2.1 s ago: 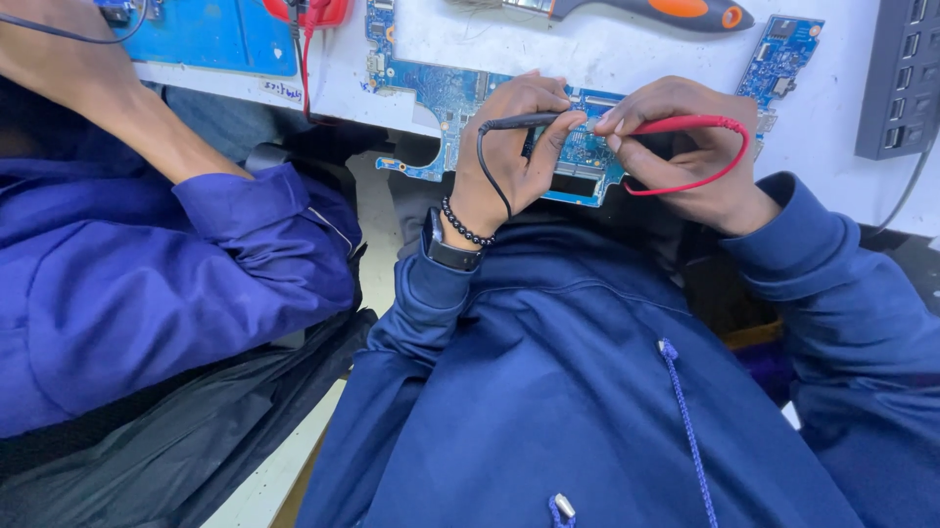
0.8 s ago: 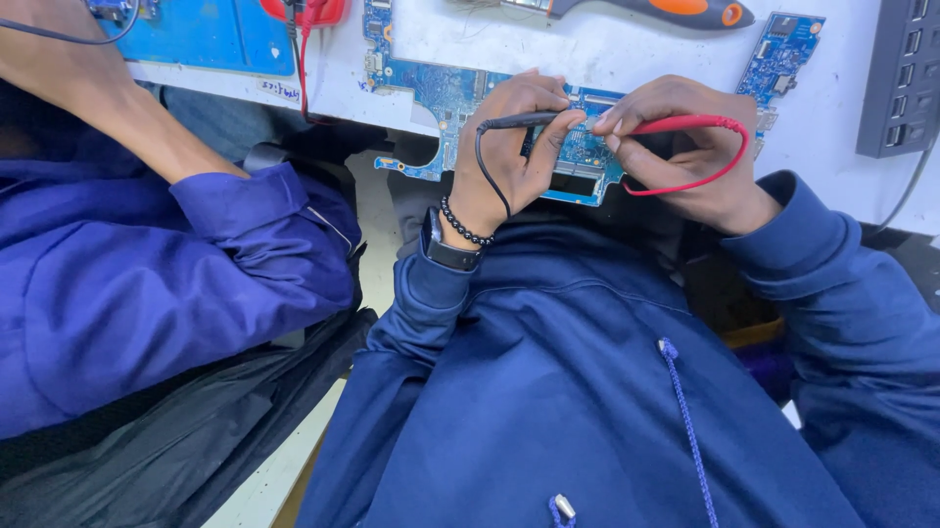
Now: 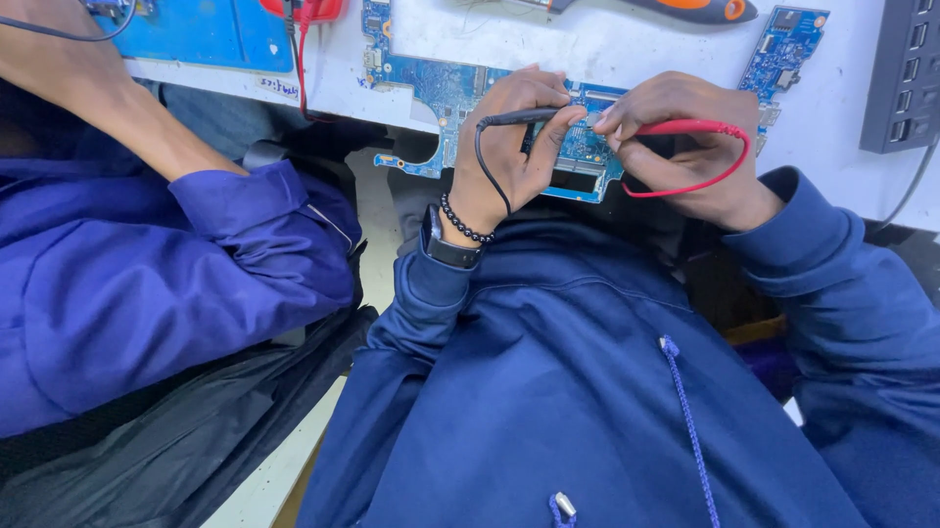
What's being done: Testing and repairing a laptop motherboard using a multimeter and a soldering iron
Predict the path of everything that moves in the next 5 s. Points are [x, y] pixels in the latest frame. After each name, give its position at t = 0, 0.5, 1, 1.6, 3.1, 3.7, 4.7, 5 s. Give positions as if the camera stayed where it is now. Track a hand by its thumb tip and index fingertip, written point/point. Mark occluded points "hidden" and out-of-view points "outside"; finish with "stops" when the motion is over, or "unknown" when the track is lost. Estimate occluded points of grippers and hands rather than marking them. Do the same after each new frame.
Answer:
black multimeter probe: [523, 116] [524, 115] [523, 116] [500, 115] [339, 70] [353, 38] [352, 52] [350, 52]
red multimeter probe: [664, 128] [664, 124] [662, 124] [679, 101] [680, 87] [690, 94] [685, 103] [689, 103]
left hand: [579, 116]/[569, 104] [581, 116]/[568, 105] [579, 116]/[566, 105] [558, 119]/[561, 101] [384, 68]/[386, 37] [395, 31]/[401, 29] [384, 37]/[401, 32] [385, 37]/[401, 29]
right hand: [614, 132]/[619, 136] [609, 130]/[621, 135] [609, 129]/[618, 127] [625, 115]/[638, 99] [632, 119]/[659, 79] [642, 121]/[669, 82] [636, 129]/[666, 89] [637, 128]/[665, 92]

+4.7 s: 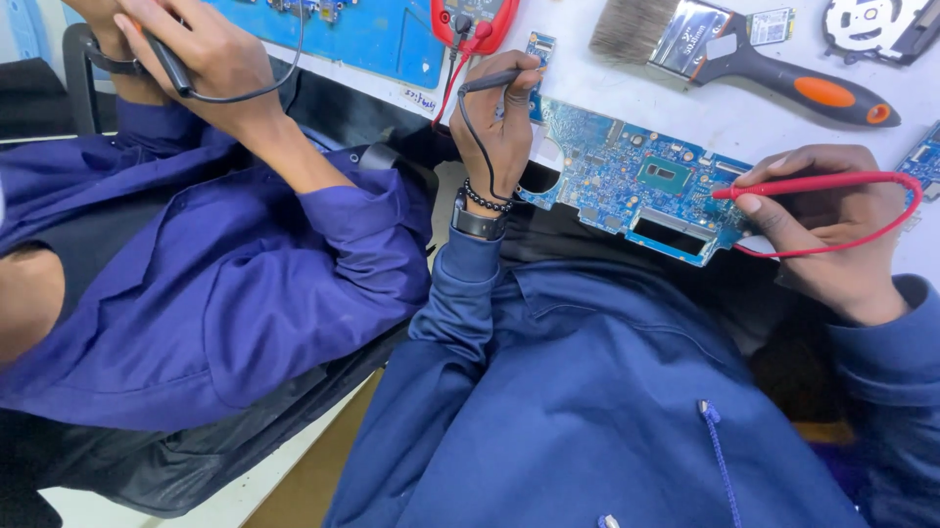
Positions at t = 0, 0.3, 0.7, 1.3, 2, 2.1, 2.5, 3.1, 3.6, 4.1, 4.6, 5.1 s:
black multimeter probe: [493, 81] [494, 81] [494, 80] [514, 64] [518, 54] [518, 56] [512, 62] [493, 85] stops
red multimeter probe: [801, 185] [806, 185] [811, 189] [822, 171] [803, 169] [802, 172] [802, 167] [797, 210] [816, 210] [806, 221] [800, 222] [797, 222]
left hand: [529, 74]/[540, 70] [532, 75]/[541, 68] [531, 72]/[539, 68] [542, 61]/[539, 49] [546, 56]/[541, 47] [540, 57]/[542, 51] [533, 58]/[532, 50] [538, 72]/[540, 72] stops
right hand: [743, 199]/[783, 168] [744, 198]/[782, 170] [752, 192]/[781, 184] [761, 178]/[789, 174] [755, 180]/[781, 160] [752, 181]/[776, 158] [754, 179]/[780, 159] [739, 209]/[765, 197] [766, 185]/[797, 194] [752, 197]/[780, 207] [749, 195]/[771, 207] [745, 197]/[769, 208]

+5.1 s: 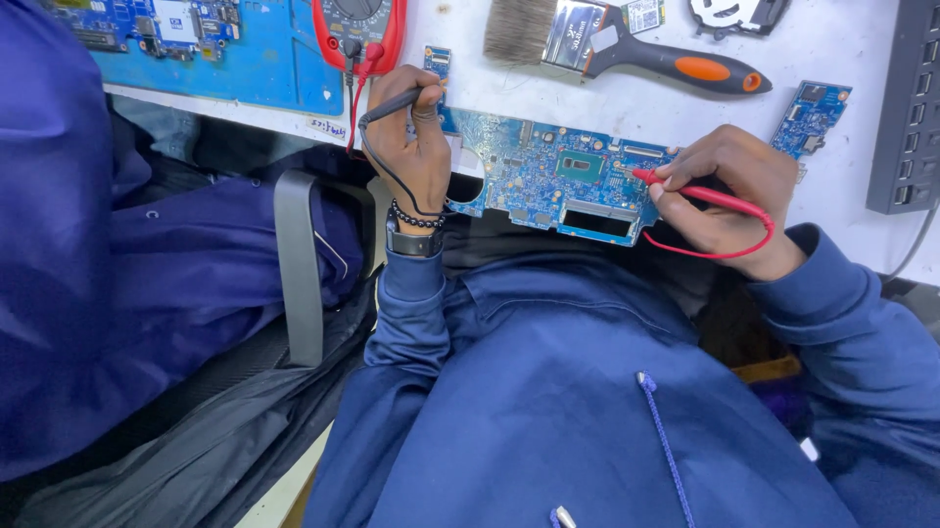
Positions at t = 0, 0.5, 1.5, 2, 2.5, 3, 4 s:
black multimeter probe: [394, 104] [392, 104] [392, 105] [392, 104] [393, 104] [396, 99] [419, 68]
red multimeter probe: [696, 192] [697, 191] [697, 191] [696, 192] [699, 193] [702, 189] [718, 163]
left hand: [430, 88]/[439, 83] [430, 88]/[439, 83] [430, 88]/[439, 83] [430, 89]/[439, 85] [430, 89]/[439, 82] [430, 85]/[441, 79] [435, 66]/[428, 58]
right hand: [648, 177]/[671, 184] [649, 176]/[668, 186] [650, 176]/[670, 186] [650, 176]/[670, 184] [651, 176]/[671, 186] [654, 176]/[672, 185] [669, 151]/[698, 155]

